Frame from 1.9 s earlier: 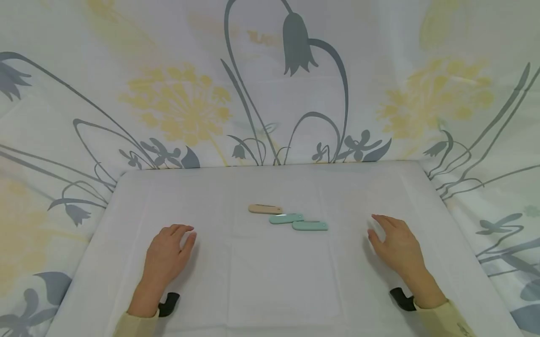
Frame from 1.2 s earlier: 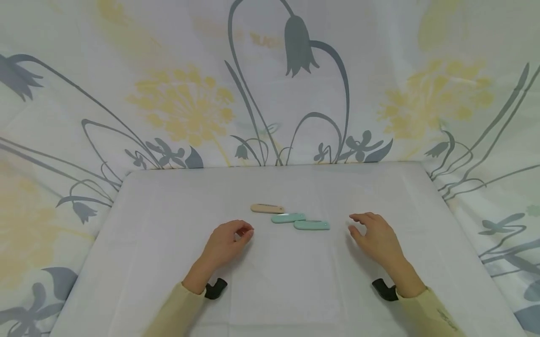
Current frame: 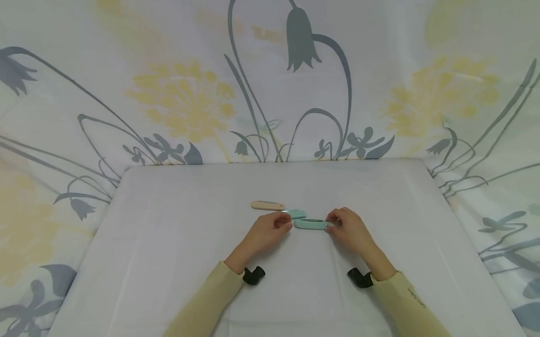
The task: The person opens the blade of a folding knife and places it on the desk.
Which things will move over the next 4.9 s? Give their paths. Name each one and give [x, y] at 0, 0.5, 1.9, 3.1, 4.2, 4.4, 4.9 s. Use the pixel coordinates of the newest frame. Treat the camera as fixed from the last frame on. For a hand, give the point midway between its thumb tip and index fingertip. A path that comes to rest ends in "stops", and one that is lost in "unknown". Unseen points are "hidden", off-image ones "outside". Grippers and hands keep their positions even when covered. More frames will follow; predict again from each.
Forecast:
mint green folding knife: [310, 225] [312, 227] [295, 232] [294, 232] [287, 235] [286, 236] [289, 240]
left hand: [293, 221] [298, 225] [287, 232] [289, 234] [286, 236] [285, 237] [278, 236]
right hand: [329, 224] [329, 226] [311, 230] [298, 227] [284, 229] [285, 229] [299, 220]

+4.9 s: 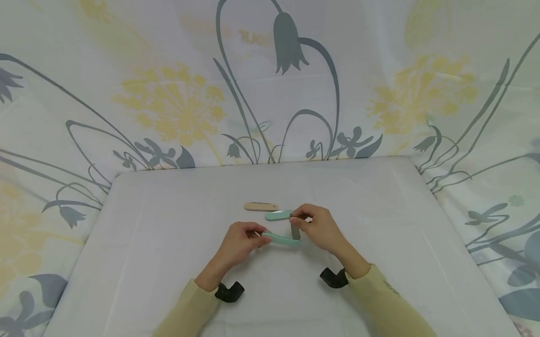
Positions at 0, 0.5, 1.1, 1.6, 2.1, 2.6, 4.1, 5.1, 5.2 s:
mint green folding knife: [283, 240] [275, 233] [275, 224] [276, 224] [276, 232] [275, 238] stops
left hand: [272, 236] [263, 229] [259, 224] [259, 226] [257, 230] [256, 234] [266, 212] [272, 218] [272, 218]
right hand: [292, 220] [305, 216] [314, 216] [314, 218] [311, 228] [310, 235] [302, 213] [297, 215] [297, 215]

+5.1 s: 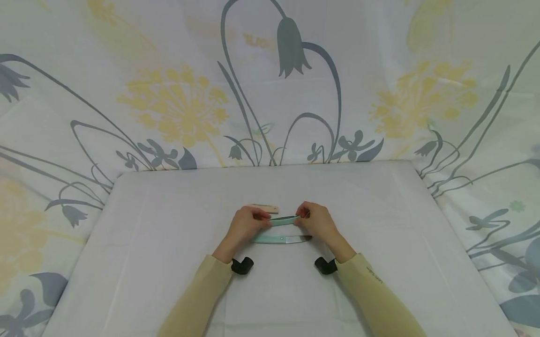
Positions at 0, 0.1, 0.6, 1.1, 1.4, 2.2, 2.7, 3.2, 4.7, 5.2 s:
mint green folding knife: [284, 221] [283, 221] [284, 220] [286, 221] [286, 226] [281, 230] [282, 231] [285, 233] [286, 238] [283, 238]
left hand: [273, 220] [273, 220] [272, 217] [276, 218] [276, 224] [278, 230] [280, 231] [280, 232] [278, 231] [273, 228]
right hand: [298, 218] [298, 217] [299, 218] [301, 223] [301, 226] [284, 228] [288, 226] [290, 223] [287, 219] [306, 215]

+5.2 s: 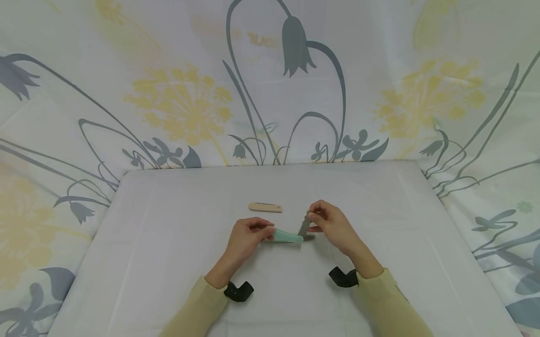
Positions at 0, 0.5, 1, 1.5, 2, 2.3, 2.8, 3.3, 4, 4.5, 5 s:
mint green folding knife: [287, 237] [287, 228] [288, 226] [288, 225] [279, 221] [277, 223] [276, 228] stops
left hand: [277, 227] [274, 224] [275, 230] [274, 230] [263, 220] [261, 220] [260, 224] [259, 224] [252, 205] stops
right hand: [310, 214] [322, 209] [327, 208] [325, 209] [318, 216] [314, 222] [312, 226] [313, 225] [305, 212] [289, 203] [283, 206]

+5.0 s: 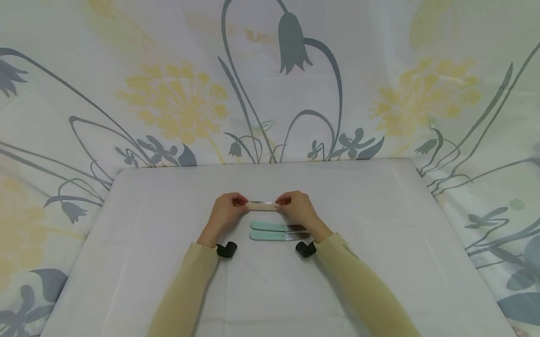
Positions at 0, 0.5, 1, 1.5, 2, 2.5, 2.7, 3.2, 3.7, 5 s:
peach folding knife: [262, 206] [262, 207] [264, 206] [272, 211] [273, 218] [273, 222] [275, 222] [278, 222] stops
left hand: [251, 205] [251, 204] [253, 205] [260, 210] [268, 218] [270, 222] [272, 222] [274, 223] [275, 221] [273, 219]
right hand: [280, 205] [279, 204] [281, 204] [289, 209] [285, 214] [279, 220] [281, 218] [285, 213] [285, 206] [297, 202]

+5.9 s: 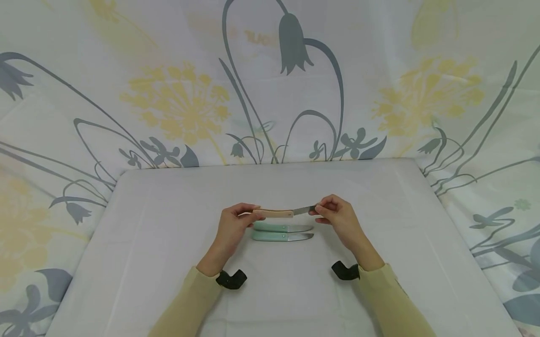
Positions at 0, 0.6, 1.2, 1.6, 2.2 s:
right hand: [318, 207] [317, 209] [316, 211] [313, 214] [311, 217]

